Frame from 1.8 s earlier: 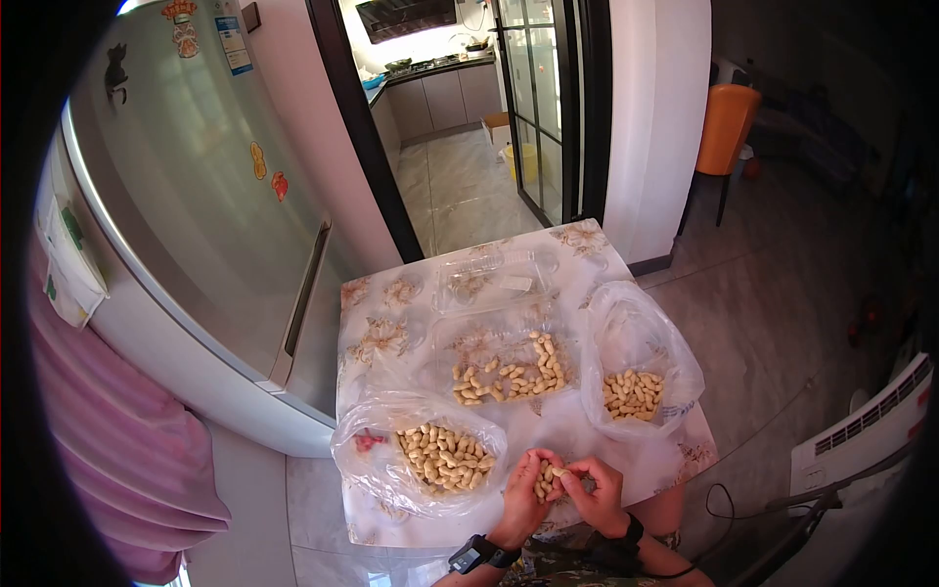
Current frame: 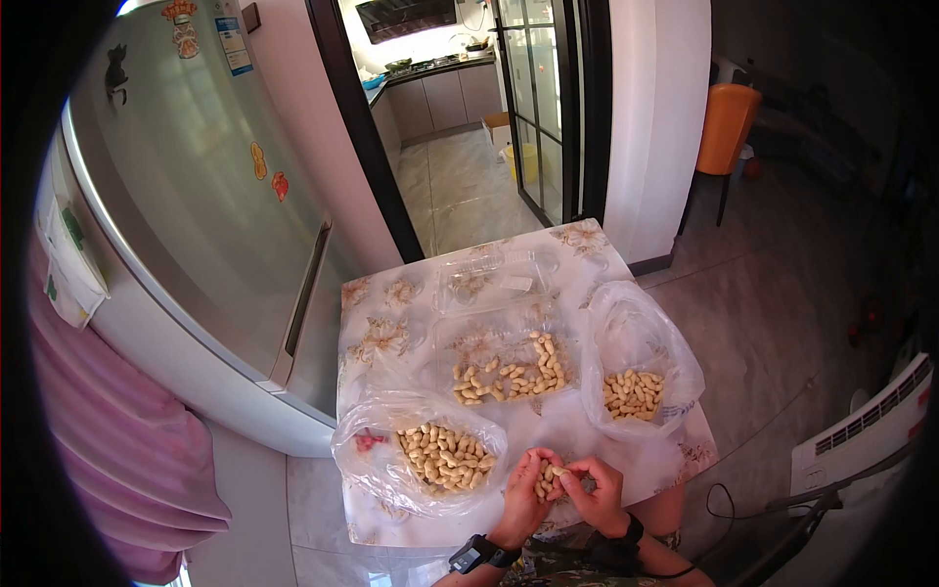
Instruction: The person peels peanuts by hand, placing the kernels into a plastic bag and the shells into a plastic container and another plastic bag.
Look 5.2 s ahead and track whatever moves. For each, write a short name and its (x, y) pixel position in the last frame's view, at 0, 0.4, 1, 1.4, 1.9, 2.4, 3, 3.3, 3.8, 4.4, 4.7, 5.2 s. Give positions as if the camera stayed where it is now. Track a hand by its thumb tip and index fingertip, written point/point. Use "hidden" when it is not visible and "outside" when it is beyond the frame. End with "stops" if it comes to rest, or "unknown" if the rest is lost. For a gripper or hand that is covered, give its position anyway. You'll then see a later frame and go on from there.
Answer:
peanut in shell: hidden hidden (540, 482) (477, 499) (468, 494) (444, 470) hidden hidden hidden hidden hidden hidden
left hand: (530, 455)/(549, 456) (530, 455)/(549, 456) (531, 452)/(550, 451) (517, 469)/(542, 467) (496, 477)/(530, 465) (525, 453)/(550, 454) (518, 453)/(546, 447) (521, 453)/(550, 447) (523, 455)/(551, 448) (527, 458)/(550, 450) stops

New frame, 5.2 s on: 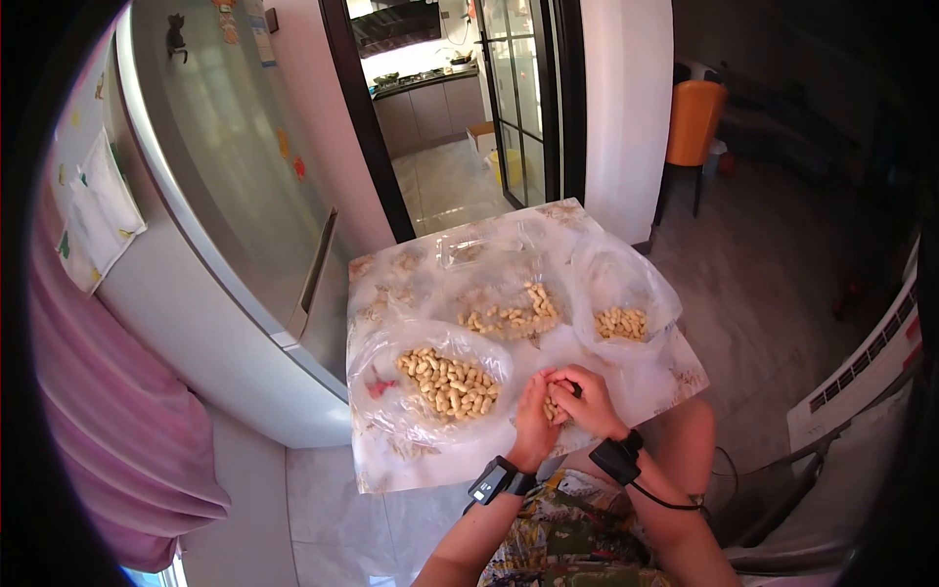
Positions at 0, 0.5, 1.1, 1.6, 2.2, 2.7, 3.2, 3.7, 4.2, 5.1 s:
left hand: (536, 375)/(556, 369) (528, 376)/(551, 370) (512, 377)/(551, 368) (522, 372)/(552, 365) (532, 371)/(561, 368) (566, 381)/(568, 378) (555, 376)/(564, 377) stops
right hand: (552, 388)/(551, 382) (551, 388)/(548, 381) (559, 381)/(551, 379) (553, 396)/(550, 385) (559, 389)/(562, 382) (572, 375)/(575, 367) (567, 380)/(565, 370) (575, 369)/(574, 364) (567, 378)/(569, 369) (570, 382)/(567, 374)

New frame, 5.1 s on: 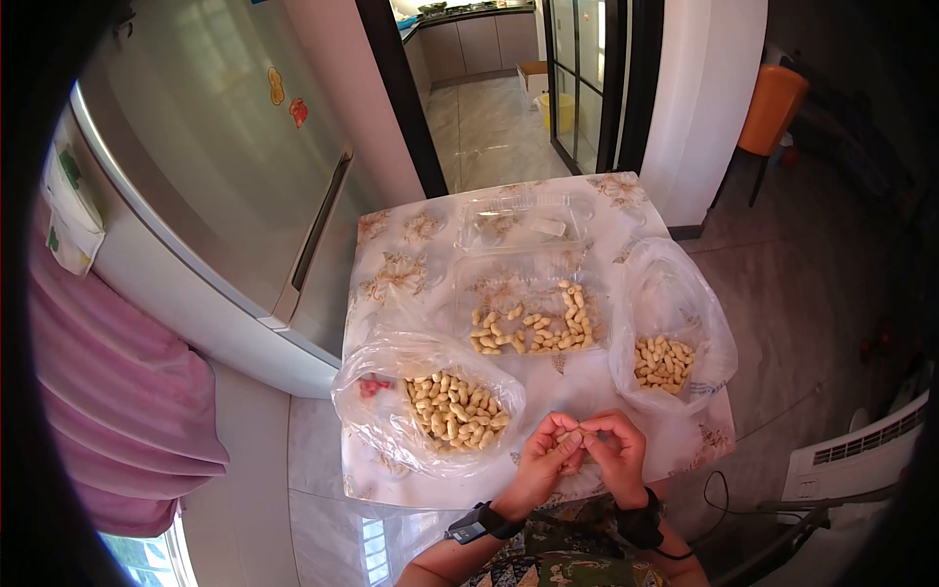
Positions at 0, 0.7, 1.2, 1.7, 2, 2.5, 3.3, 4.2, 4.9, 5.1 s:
handful of peanuts: (566, 465) (566, 467) (566, 467) (566, 466) (566, 467) (562, 457) (559, 451) stops
peanut in shell: (575, 433) (572, 434) (572, 434) (572, 434) (571, 434) (592, 408) hidden hidden hidden hidden
left hand: (573, 432)/(576, 427) (577, 435)/(577, 430) (577, 436)/(577, 429) (576, 436)/(576, 429) (575, 434)/(575, 429) (563, 428)/(573, 428) (549, 421)/(570, 427) (517, 415)/(556, 413) (523, 416)/(559, 417) (525, 418)/(561, 418)
right hand: (587, 437)/(587, 429) (589, 437)/(588, 427) (588, 436)/(587, 427) (588, 436)/(587, 428) (587, 435)/(587, 427) (597, 419)/(601, 411) (567, 377)/(562, 350) (582, 433)/(586, 424) (567, 329)/(562, 315) (557, 332)/(553, 323)

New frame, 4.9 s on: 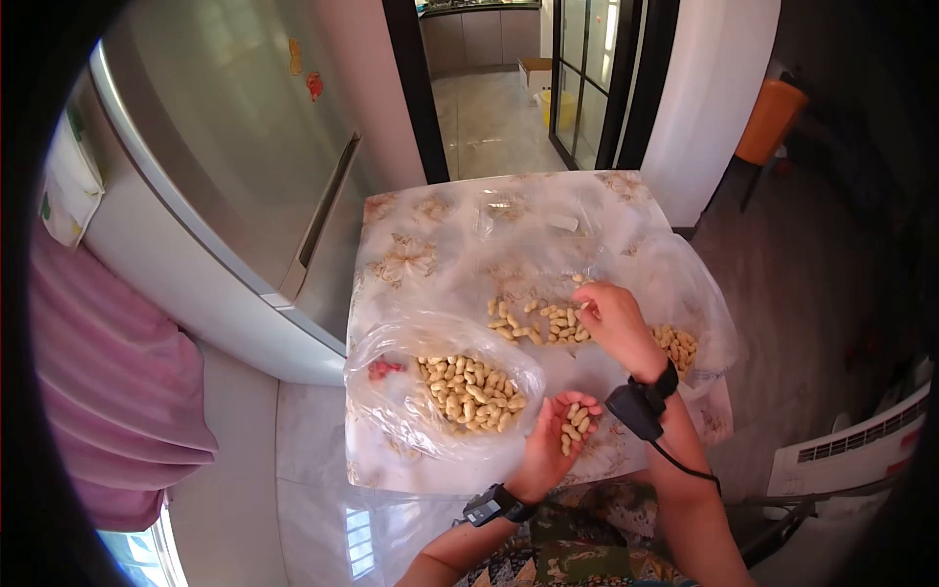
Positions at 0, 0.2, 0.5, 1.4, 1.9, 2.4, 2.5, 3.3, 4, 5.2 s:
left hand: (542, 397)/(578, 398) (544, 399)/(579, 400) (544, 400)/(580, 400) (544, 401)/(580, 395) (570, 422)/(586, 401) (582, 456)/(574, 419) (581, 447)/(576, 416) (553, 411)/(576, 399) (557, 407)/(574, 403) (561, 412)/(576, 416)
right hand: (586, 313)/(582, 300) (572, 317)/(568, 308) (568, 311)/(564, 301) (487, 422)/(463, 395) (456, 417)/(426, 396) (471, 396)/(445, 383) (471, 409)/(446, 399) (469, 373)/(452, 345) (489, 398)/(473, 390) (493, 392)/(496, 382)

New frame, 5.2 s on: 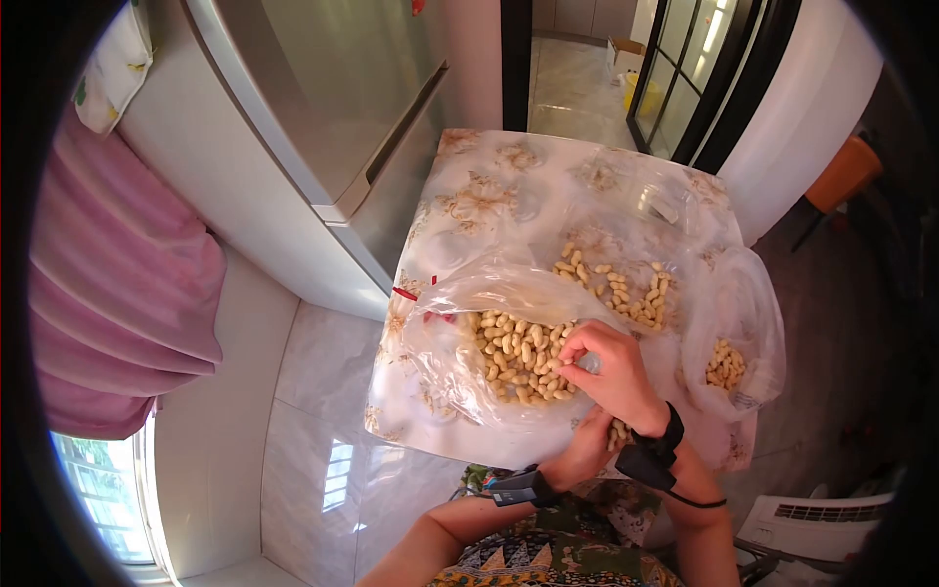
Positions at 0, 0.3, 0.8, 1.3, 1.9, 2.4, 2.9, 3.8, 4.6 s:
peanut in shell: (555, 364) (558, 364) (556, 353) (532, 373) (517, 361) (525, 358) (555, 363) hidden hidden
left hand: (612, 401)/(625, 409) (612, 400)/(625, 414) (617, 401)/(632, 401) (616, 396)/(635, 393) (631, 406)/(649, 393) (619, 421)/(628, 404) (616, 408)/(625, 412) (632, 399)/(642, 398) (633, 400)/(644, 399)
right hand: (562, 366)/(570, 356) (566, 368)/(572, 357) (564, 364)/(562, 343) (541, 377)/(537, 369) (530, 364)/(520, 356) (534, 362)/(532, 354) (559, 363)/(549, 361) (707, 394)/(713, 389) (714, 397)/(727, 365)

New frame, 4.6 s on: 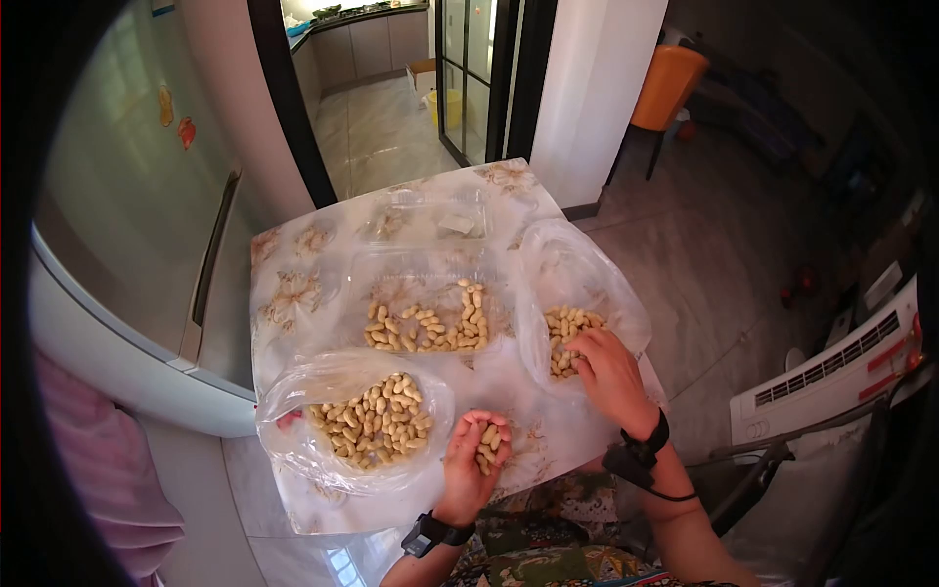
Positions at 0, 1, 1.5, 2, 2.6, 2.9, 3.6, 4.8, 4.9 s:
peanut in shell: hidden hidden hidden hidden hidden (558, 357) (495, 421) stops
left hand: (474, 423)/(486, 417) (475, 422)/(486, 417) (476, 423)/(487, 418) (476, 423)/(487, 418) (481, 424)/(489, 418) (480, 424)/(487, 417) (483, 432)/(495, 426) (492, 430)/(491, 421) (493, 430)/(490, 421)
right hand: (573, 376)/(570, 342) (574, 358)/(573, 352) (594, 345)/(592, 339) (580, 355)/(581, 335) (568, 359)/(568, 351) (563, 357)/(562, 348) (495, 427)/(500, 413) (501, 434)/(494, 416) (502, 433)/(495, 416)

